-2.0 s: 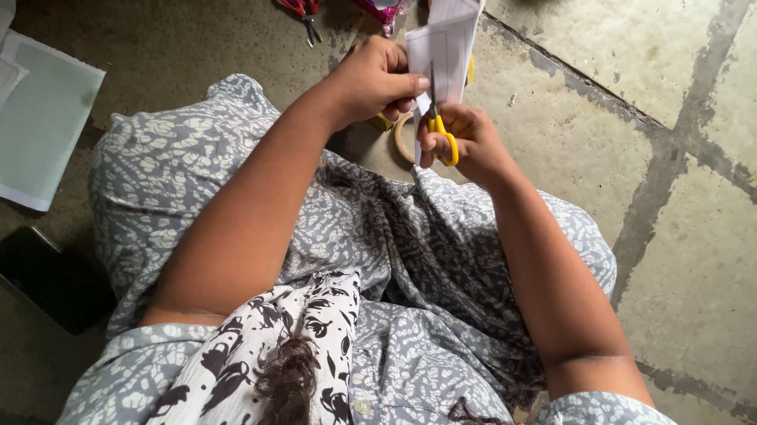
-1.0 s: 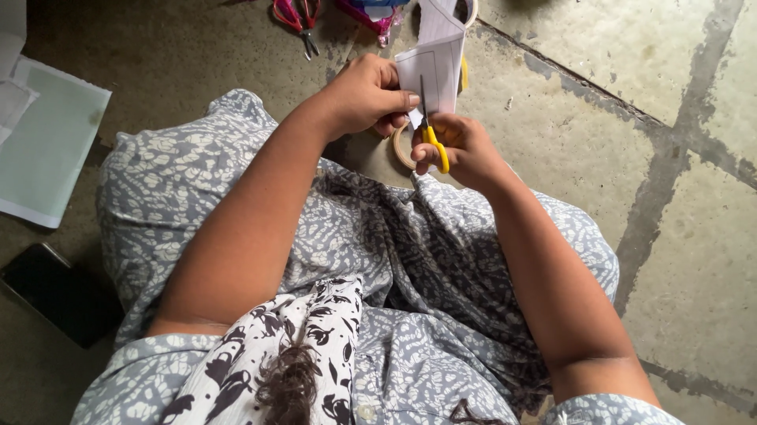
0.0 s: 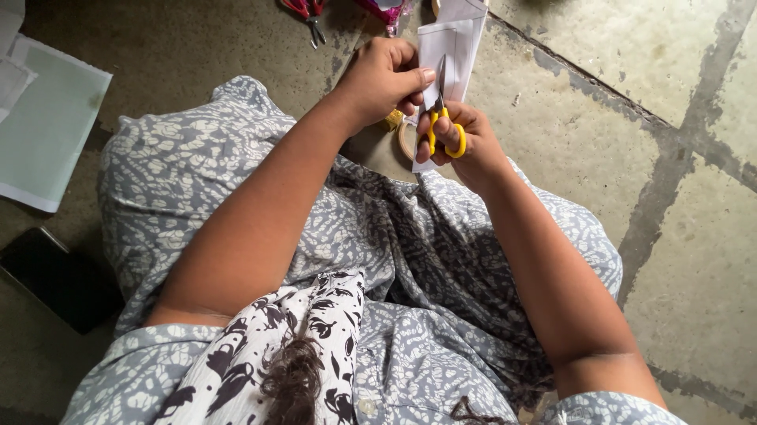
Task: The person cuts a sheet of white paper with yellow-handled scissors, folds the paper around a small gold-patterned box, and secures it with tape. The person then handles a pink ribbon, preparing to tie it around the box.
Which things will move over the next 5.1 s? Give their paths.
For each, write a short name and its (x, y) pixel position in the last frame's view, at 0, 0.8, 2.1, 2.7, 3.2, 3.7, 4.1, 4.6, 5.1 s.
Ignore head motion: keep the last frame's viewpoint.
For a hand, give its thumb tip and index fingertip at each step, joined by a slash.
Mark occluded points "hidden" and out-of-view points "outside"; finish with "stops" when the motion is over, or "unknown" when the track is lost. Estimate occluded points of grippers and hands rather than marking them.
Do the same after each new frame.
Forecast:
yellow-handled scissors: (441, 113) (438, 125) (458, 129) (453, 112) (436, 116) (443, 105) (428, 108) (437, 105) (440, 104)
folded white paper sheet: (452, 57) (456, 61) (473, 56) (468, 25) (454, 56) (459, 36) (451, 41) (453, 40) (458, 39)
left hand: (433, 73)/(428, 82) (426, 82)/(414, 87) (450, 82)/(448, 73) (444, 69)/(443, 63) (425, 78)/(425, 69) (435, 66)/(437, 64) (420, 70)/(418, 64) (427, 68)/(422, 66) (430, 65)/(424, 66)
right hand: (443, 120)/(424, 129) (422, 138)/(417, 126) (438, 149)/(444, 125) (432, 125)/(438, 107) (416, 133)/(435, 121) (425, 116)/(431, 110) (407, 117)/(412, 106) (420, 114)/(420, 106) (418, 115)/(421, 110)

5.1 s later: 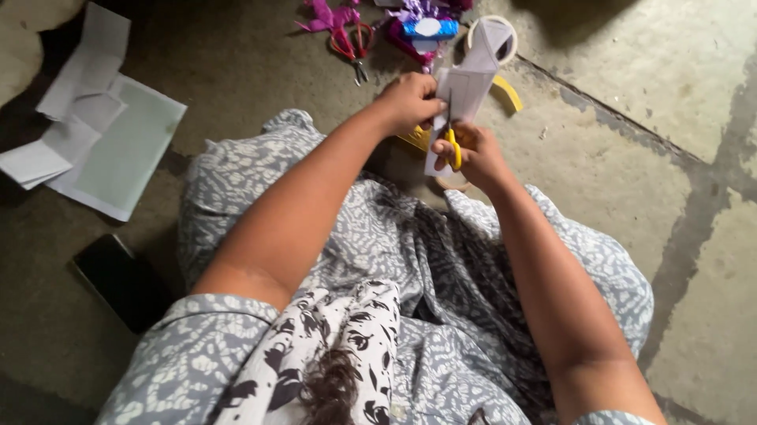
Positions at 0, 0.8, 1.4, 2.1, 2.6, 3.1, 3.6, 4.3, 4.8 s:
yellow-handled scissors: (452, 136) (451, 142) (452, 144) (449, 148) (458, 137) (454, 139) (445, 152) (458, 134) (455, 137)
folded white paper sheet: (467, 85) (465, 92) (471, 101) (463, 106) (472, 97) (472, 100) (458, 106) (480, 92) (472, 95)
left hand: (444, 105)/(439, 106) (444, 110)/(437, 111) (445, 118)/(434, 120) (440, 121)/(430, 116) (449, 106)/(442, 110) (447, 110)/(442, 117) (431, 126)/(427, 127) (452, 106)/(447, 109) (443, 113)/(442, 117)
right hand: (434, 145)/(436, 141) (437, 142)/(432, 142) (436, 149)/(437, 152) (431, 158)/(439, 155) (443, 138)/(443, 146) (443, 136)/(439, 149) (427, 165)/(437, 160) (450, 133)/(441, 140) (441, 140)/(440, 149)

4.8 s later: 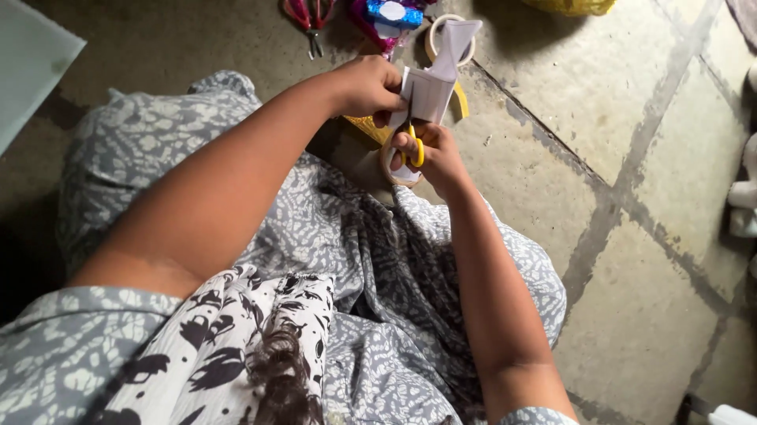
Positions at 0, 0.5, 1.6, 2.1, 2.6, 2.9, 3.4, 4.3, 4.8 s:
left hand: (401, 105)/(399, 109) (404, 96)/(398, 101) (402, 90)/(400, 93) (402, 94)/(395, 98) (390, 106)/(392, 101) (403, 98)/(400, 98) (401, 97)/(399, 102) (408, 99)/(401, 104) (401, 101)/(398, 104)
right hand: (397, 134)/(395, 142) (400, 130)/(394, 138) (391, 139)/(394, 132) (393, 131)/(390, 130) (388, 157)/(398, 155) (397, 144)/(399, 142) (394, 151)/(401, 149) (399, 137)/(393, 138) (390, 149)/(392, 148)

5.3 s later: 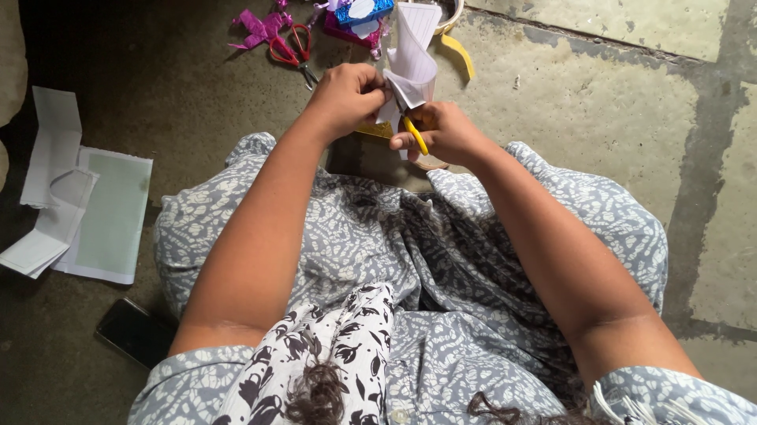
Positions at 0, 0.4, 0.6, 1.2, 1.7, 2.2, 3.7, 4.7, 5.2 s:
left hand: (382, 93)/(384, 94) (394, 88)/(393, 94) (392, 90)/(391, 95) (382, 100)/(383, 104) (377, 107)/(375, 111) (394, 81)/(392, 93) (392, 87)/(396, 92) (385, 103)/(381, 103) (384, 94)/(380, 95)
right hand: (391, 145)/(400, 136) (390, 130)/(393, 127) (391, 132)/(393, 129) (390, 151)/(409, 146) (390, 155)/(415, 153) (396, 126)/(392, 127) (399, 142)/(400, 124) (396, 156)/(407, 141) (398, 147)/(401, 139)

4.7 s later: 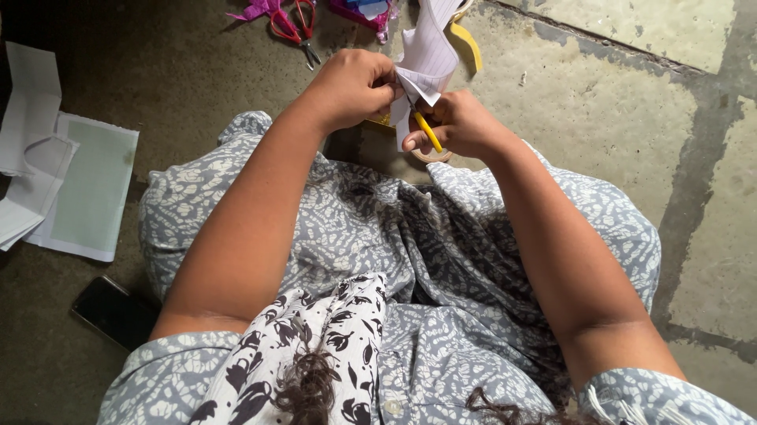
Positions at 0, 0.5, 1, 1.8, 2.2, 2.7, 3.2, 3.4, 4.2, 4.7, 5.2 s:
yellow-handled scissors: (420, 120) (419, 114) (421, 113) (414, 124) (426, 98) (419, 109) (419, 110) (419, 109) (419, 101) (421, 96) (424, 105)
folded white paper sheet: (427, 68) (431, 69) (438, 62) (424, 71) (440, 54) (434, 62) (431, 62) (433, 59) (440, 58) (437, 50) (432, 54)
left hand: (396, 90)/(391, 89) (396, 80)/(391, 81) (405, 78)/(407, 87) (380, 96)/(382, 98) (411, 60)/(406, 64) (401, 67)/(393, 69) (395, 71)/(392, 71) (398, 69)/(394, 69) (407, 64)/(396, 69) (399, 53)/(397, 63) (405, 67)/(400, 76)
right hand: (402, 146)/(415, 131) (406, 137)/(408, 128) (405, 126)/(396, 110) (401, 146)/(404, 135) (410, 115)/(407, 106) (405, 130)/(407, 117) (403, 134)/(406, 123) (404, 131)/(407, 117) (414, 110)/(400, 114) (423, 106)/(405, 105) (416, 129)/(399, 98)

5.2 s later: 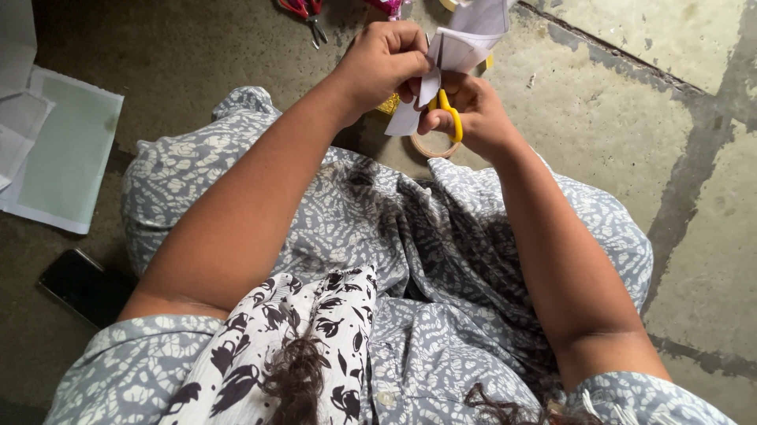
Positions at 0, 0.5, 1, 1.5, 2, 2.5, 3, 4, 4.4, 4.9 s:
yellow-handled scissors: (444, 100) (443, 100) (444, 98) (440, 99) (441, 98) (437, 107) (435, 110) (429, 104) (431, 105) (431, 114)
folded white paper sheet: (459, 50) (451, 46) (457, 43) (453, 49) (457, 51) (447, 63) (441, 66) (450, 62) (443, 61) (441, 77)
left hand: (429, 59)/(423, 68) (428, 64)/(425, 75) (428, 50)/(422, 54) (425, 54)/(416, 61) (428, 60)/(423, 61) (418, 73)/(412, 76) (412, 71)/(406, 72) (420, 68)/(413, 73) (413, 74)/(409, 78) (405, 87)/(397, 86)
right hand: (435, 124)/(418, 91) (428, 123)/(421, 97) (429, 121)/(422, 94) (424, 125)/(425, 101) (421, 123)/(428, 100) (419, 136)/(432, 112) (417, 139)/(430, 122) (412, 119)/(411, 112) (414, 129)/(419, 116) (412, 141)/(426, 128)

